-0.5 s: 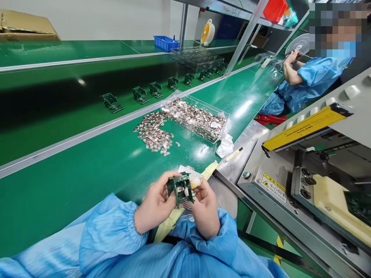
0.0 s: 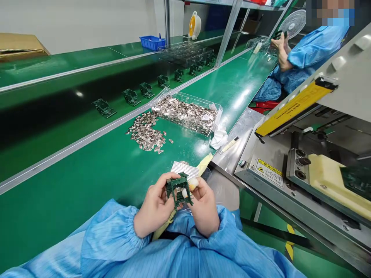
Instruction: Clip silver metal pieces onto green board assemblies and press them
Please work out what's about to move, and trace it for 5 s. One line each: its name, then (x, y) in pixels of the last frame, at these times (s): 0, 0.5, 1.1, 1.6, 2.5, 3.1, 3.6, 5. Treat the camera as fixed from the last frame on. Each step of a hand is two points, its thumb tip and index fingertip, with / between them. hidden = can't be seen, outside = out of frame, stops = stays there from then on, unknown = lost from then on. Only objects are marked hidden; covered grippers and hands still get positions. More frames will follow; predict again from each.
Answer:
green board assembly: (179, 191) (185, 166) (191, 167) (186, 164) (192, 171) (194, 175) outside hidden
green board assembly: (358, 182) (358, 182) (358, 182) (358, 182) (358, 182) (358, 182) outside hidden
left hand: (179, 195)/(180, 179) (187, 170)/(184, 159) (189, 172)/(190, 159) (187, 167)/(183, 156) (187, 174)/(189, 162) (193, 179)/(194, 167) outside unknown
right hand: (178, 191)/(188, 190) (199, 190)/(196, 195) (192, 195)/(196, 204) (209, 193)/(204, 186) (192, 172)/(193, 177) (200, 186)/(204, 160) outside unknown

